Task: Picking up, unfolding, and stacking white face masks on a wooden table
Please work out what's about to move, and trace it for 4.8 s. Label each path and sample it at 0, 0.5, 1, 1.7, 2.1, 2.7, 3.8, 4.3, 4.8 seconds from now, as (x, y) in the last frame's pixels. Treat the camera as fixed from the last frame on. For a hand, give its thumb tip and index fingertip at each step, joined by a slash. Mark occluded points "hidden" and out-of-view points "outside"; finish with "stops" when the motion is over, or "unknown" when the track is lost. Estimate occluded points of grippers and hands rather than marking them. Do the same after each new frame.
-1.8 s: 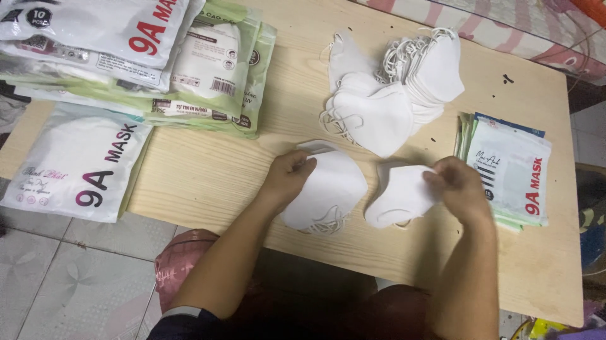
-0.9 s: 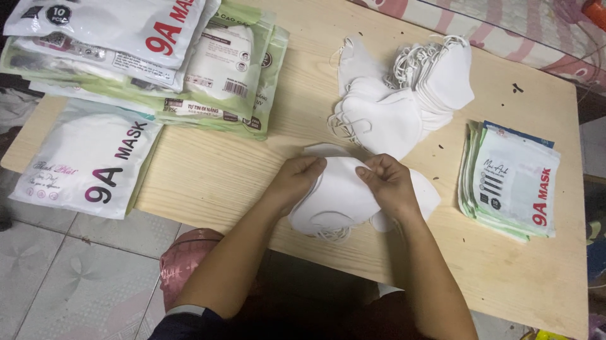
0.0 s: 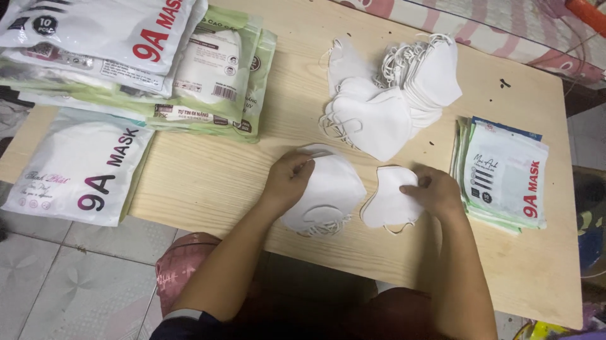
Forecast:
stack of white face masks: (327, 191) (326, 189) (313, 195) (312, 198) (309, 196) (321, 194) (327, 192) (315, 192) (326, 194)
white face mask: (392, 197) (413, 188) (317, 184) (321, 178) (311, 181) (311, 187) hidden hidden hidden
white face mask: (377, 123) (377, 123) (377, 123) (377, 123) (377, 123) (377, 123) (372, 124) (368, 205) (334, 194)
left hand: (311, 159)/(316, 159) (312, 162)/(320, 154) (313, 159)/(323, 164) (311, 171)/(318, 148) (315, 157)/(322, 160) (321, 162)/(323, 173) (313, 161)/(322, 152) (314, 162)/(323, 156) (314, 163)/(327, 166)
right hand: (404, 191)/(415, 180) (448, 193)/(455, 180) (356, 168)/(356, 157) (385, 161)/(383, 157) (350, 168)/(348, 168) (336, 166)/(335, 168) (408, 122)/(406, 114) (377, 166)/(375, 152) (345, 167)/(346, 160)

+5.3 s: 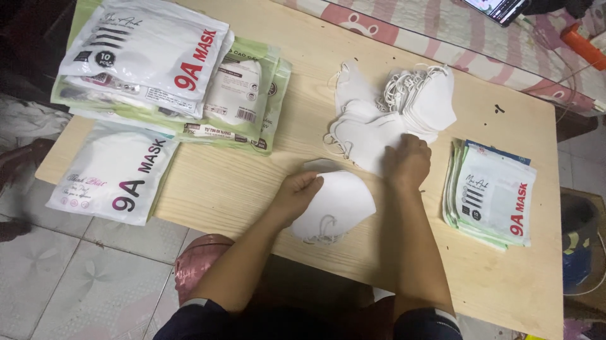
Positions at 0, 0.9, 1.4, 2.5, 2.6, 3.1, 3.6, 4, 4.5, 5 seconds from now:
stack of white face masks: (334, 203) (320, 207) (332, 207) (320, 209) (317, 208) (333, 207) (290, 172) (314, 186) (348, 205) (340, 203)
pile of white face masks: (322, 164) (322, 164) (322, 164) (322, 164) (322, 164) (322, 164) (348, 192) (388, 202) (434, 198) (434, 198)
white face mask: (371, 142) (346, 207) (335, 208) hidden hidden hidden hidden hidden hidden hidden
white face mask: hidden (376, 140) (376, 140) (370, 197) (352, 206) (336, 209) hidden hidden hidden hidden
left hand: (321, 178)/(329, 181) (321, 177)/(329, 178) (325, 185)/(331, 187) (325, 181)/(329, 185) (322, 179)/(327, 183) (330, 180)/(334, 182) (258, 149)/(261, 142) (290, 161)/(293, 157) (333, 183)/(336, 185) (326, 183)/(333, 179)
right hand: (390, 150)/(405, 139) (360, 185)/(361, 179) (346, 185)/(348, 180) (393, 172)/(396, 167) (370, 183)/(372, 179) (352, 187)/(355, 182) (280, 224)/(289, 195) (324, 231)/(331, 211) (416, 197)/(414, 187) (402, 199)/(417, 183)

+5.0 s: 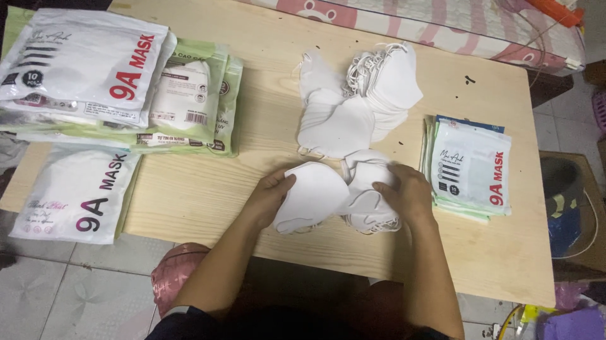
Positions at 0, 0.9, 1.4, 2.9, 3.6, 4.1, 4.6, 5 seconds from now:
stack of white face masks: (311, 195) (300, 204) (313, 211) (314, 205) (311, 204) (309, 198) (308, 197) (312, 203)
white face mask: (371, 184) (330, 215) (315, 214) hidden hidden hidden hidden hidden
white face mask: hidden hidden hidden hidden hidden (373, 196) (382, 193) (322, 205)
left hand: (294, 177)/(301, 173) (299, 186)/(306, 184) (307, 190)/(316, 190) (301, 189)/(308, 189) (303, 190)/(307, 192) (297, 181)/(303, 179) (295, 181)/(300, 180) (302, 186)/(309, 188)
right hand: (374, 184)/(388, 166) (343, 197)/(345, 187) (329, 194)/(332, 186) (341, 192)/(343, 187) (341, 188)/(343, 182) (372, 188)/(394, 166) (394, 184)/(401, 179) (337, 191)/(343, 186)

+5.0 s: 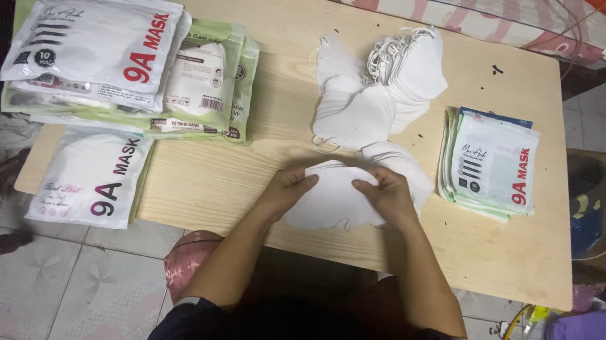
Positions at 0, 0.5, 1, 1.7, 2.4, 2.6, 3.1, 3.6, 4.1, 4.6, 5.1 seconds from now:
white face mask: hidden hidden (389, 188) (390, 192) (330, 207) (326, 205) hidden hidden hidden hidden hidden
white face mask: hidden hidden hidden hidden hidden hidden (389, 188) (391, 185) (402, 177) (333, 200) hidden
left hand: (317, 177)/(324, 179) (315, 178)/(319, 181) (313, 175)/(318, 176) (308, 175)/(312, 175) (321, 187)/(327, 181) (324, 189)/(329, 184) (317, 178)/(321, 175) (315, 177)/(318, 175) (313, 175)/(316, 173) (319, 181)/(322, 177) (316, 175)/(318, 174)
right hand: (353, 183)/(360, 179) (363, 175)/(367, 171) (394, 177)/(410, 159) (398, 185)/(406, 172) (337, 201)/(348, 181) (334, 198)/(344, 182) (394, 178)/(413, 159) (411, 175)/(422, 168) (436, 170)/(434, 165) (356, 181)/(356, 180) (397, 171)/(410, 156)

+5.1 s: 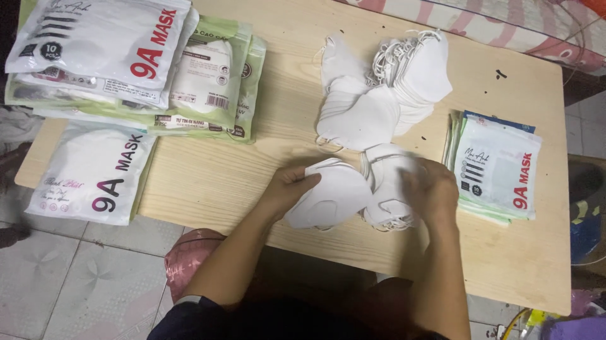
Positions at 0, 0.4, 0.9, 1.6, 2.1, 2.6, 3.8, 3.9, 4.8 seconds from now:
stack of white face masks: (329, 194) (328, 193) (327, 193) (325, 193) (319, 199) (315, 188) (329, 188) (328, 187) (324, 189)
white face mask: (391, 187) (394, 185) (416, 192) (415, 226) (342, 187) (360, 184) hidden hidden hidden
white face mask: hidden hidden hidden hidden hidden hidden (393, 190) (391, 188) (399, 230)
left hand: (319, 176)/(322, 175) (320, 176)/(321, 173) (315, 175)/(322, 173) (312, 174)/(313, 147) (315, 165)/(324, 166) (305, 162)/(313, 160) (306, 164)/(317, 161) stops
right hand: (401, 173)/(413, 158) (410, 180)/(423, 164) (445, 182)/(452, 178) (423, 186)/(428, 175) (368, 171)/(371, 168) (383, 175)/(385, 169) (398, 179)/(416, 165) (397, 182)/(415, 165) (386, 190)/(388, 182)

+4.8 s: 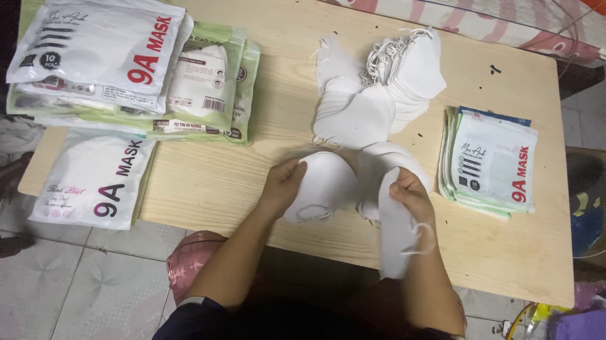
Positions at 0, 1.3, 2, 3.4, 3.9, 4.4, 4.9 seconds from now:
white face mask: hidden (388, 183) (416, 170) hidden hidden hidden hidden
white face mask: hidden hidden hidden (393, 185) (388, 201) (337, 196) hidden
left hand: (302, 163)/(312, 163) (311, 168)/(316, 166) (310, 163)/(317, 161) (318, 167)/(322, 162) (318, 167)/(323, 162) (325, 176)/(329, 173) (319, 171)/(323, 168)
right hand: (382, 186)/(383, 178) (393, 177)/(413, 158) (453, 157)/(457, 153) (395, 179)/(413, 162) (408, 179)/(410, 171) (363, 180)/(366, 174) (391, 181)/(411, 160)

